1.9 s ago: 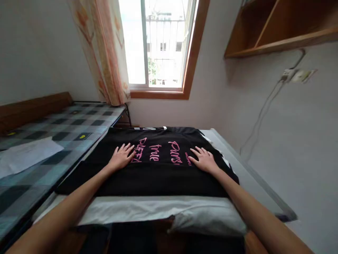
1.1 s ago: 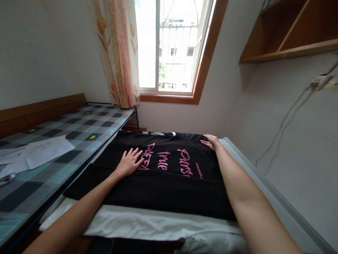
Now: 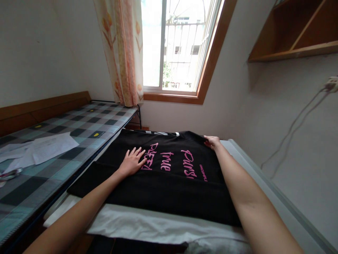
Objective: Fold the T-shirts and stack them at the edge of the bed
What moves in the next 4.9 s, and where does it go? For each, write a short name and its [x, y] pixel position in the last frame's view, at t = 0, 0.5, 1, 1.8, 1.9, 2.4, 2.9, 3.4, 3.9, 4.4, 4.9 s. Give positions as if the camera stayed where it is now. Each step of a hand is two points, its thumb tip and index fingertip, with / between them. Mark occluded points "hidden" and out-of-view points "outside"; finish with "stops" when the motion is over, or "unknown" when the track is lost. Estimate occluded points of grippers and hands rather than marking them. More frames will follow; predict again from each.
right hand: [202, 134]/[205, 135] [204, 136]/[203, 131] [200, 147]/[200, 145] [194, 143]/[190, 132] [192, 151]/[184, 141] [216, 145]/[214, 144] [213, 147]/[210, 145] [215, 150]/[213, 145] [212, 143]/[212, 140] [204, 152]/[205, 141] [205, 152]/[206, 145]

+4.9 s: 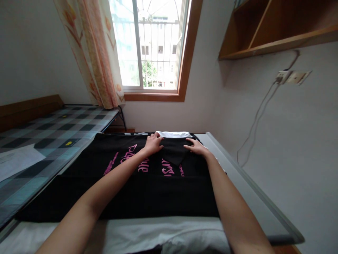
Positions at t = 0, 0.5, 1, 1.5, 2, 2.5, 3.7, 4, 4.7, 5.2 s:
black T-shirt with pink lettering: [142, 169] [142, 169] [143, 169] [143, 169] [142, 169] [144, 169] [144, 169] [143, 169] [141, 176] [142, 177]
left hand: [164, 148]/[166, 142] [182, 162]/[181, 164] [172, 151]/[172, 144] [174, 150]/[169, 140] [174, 150]/[169, 141] [172, 148]/[167, 141] [106, 140]/[110, 138] [94, 141]/[98, 139] [73, 166]/[80, 165] [66, 173]/[73, 172]
right hand: [184, 147]/[185, 140] [187, 144]/[186, 141] [188, 141]/[187, 140] [175, 145]/[179, 140] [179, 144]/[185, 140] [180, 144]/[185, 141] [189, 140]/[188, 138] [191, 138]/[191, 138] [204, 157]/[201, 156] [207, 166]/[203, 163]

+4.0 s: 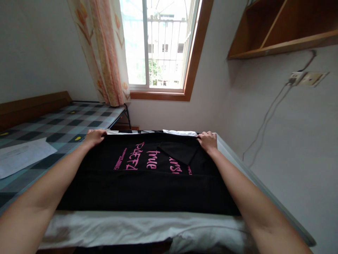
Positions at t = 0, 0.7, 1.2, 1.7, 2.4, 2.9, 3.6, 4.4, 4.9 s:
black T-shirt with pink lettering: [151, 166] [149, 173] [150, 174] [149, 174] [147, 174] [146, 174] [143, 175] [147, 177] [145, 178]
left hand: [104, 137]/[107, 135] [85, 160]/[91, 159] [79, 166]/[85, 166] [74, 166]/[82, 167] [99, 169]/[107, 167] [147, 169]/[152, 166] [158, 173]/[165, 171] [73, 177]/[84, 173] [94, 182]/[118, 165]
right hand: [198, 138]/[198, 137] [212, 157]/[208, 155] [214, 166]/[211, 163] [216, 166]/[212, 165] [213, 164]/[211, 162] [215, 158]/[210, 158] [219, 168]/[215, 168] [218, 172]/[213, 173] [219, 173]/[214, 172]

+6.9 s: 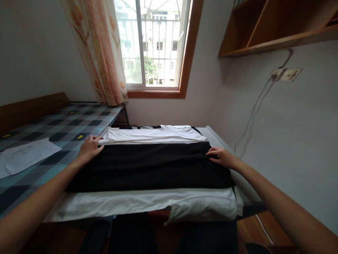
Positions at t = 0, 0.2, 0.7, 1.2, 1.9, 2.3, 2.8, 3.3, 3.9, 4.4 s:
left hand: [107, 145]/[106, 144] [134, 156]/[132, 156] [149, 171]/[155, 167] [154, 167]/[155, 167] [152, 159]/[154, 156] [156, 165]/[158, 154] [121, 154]/[122, 146] [119, 154]/[119, 147] [118, 153]/[116, 146] [97, 150]/[90, 147]
right hand: [210, 157]/[206, 157] [213, 153]/[209, 152] [210, 158]/[206, 156] [212, 157]/[208, 157] [197, 149]/[193, 148] [159, 159]/[160, 150] [195, 154]/[196, 146] [188, 150]/[187, 144] [178, 152]/[180, 145] [184, 150]/[187, 145]

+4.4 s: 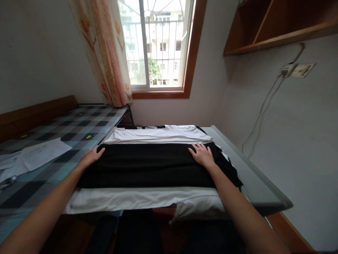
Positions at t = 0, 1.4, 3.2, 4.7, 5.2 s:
black T-shirt with pink lettering: [154, 164] [153, 164] [154, 145] stops
right hand: [189, 149]/[192, 144] [212, 147]/[217, 145] [203, 134]/[208, 129] [193, 140]/[195, 135] [192, 141]/[193, 136]

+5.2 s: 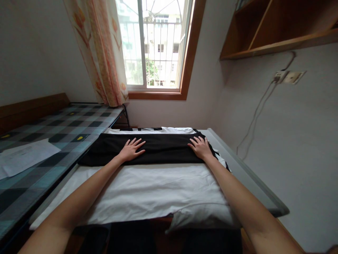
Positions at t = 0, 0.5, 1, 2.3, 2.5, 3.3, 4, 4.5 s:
left hand: [144, 151]/[145, 142] [165, 149]/[164, 145] [173, 146]/[172, 148] [173, 146]/[173, 148] [173, 146]/[173, 148] [153, 147]/[152, 146] [113, 146]/[112, 140] [113, 146]/[111, 140]
right hand: [189, 144]/[190, 139] [192, 146]/[190, 145] [198, 143]/[197, 145] [199, 143]/[197, 143] [198, 144]/[197, 143] [198, 146]/[196, 144] [171, 149]/[169, 149] [192, 143]/[193, 144]

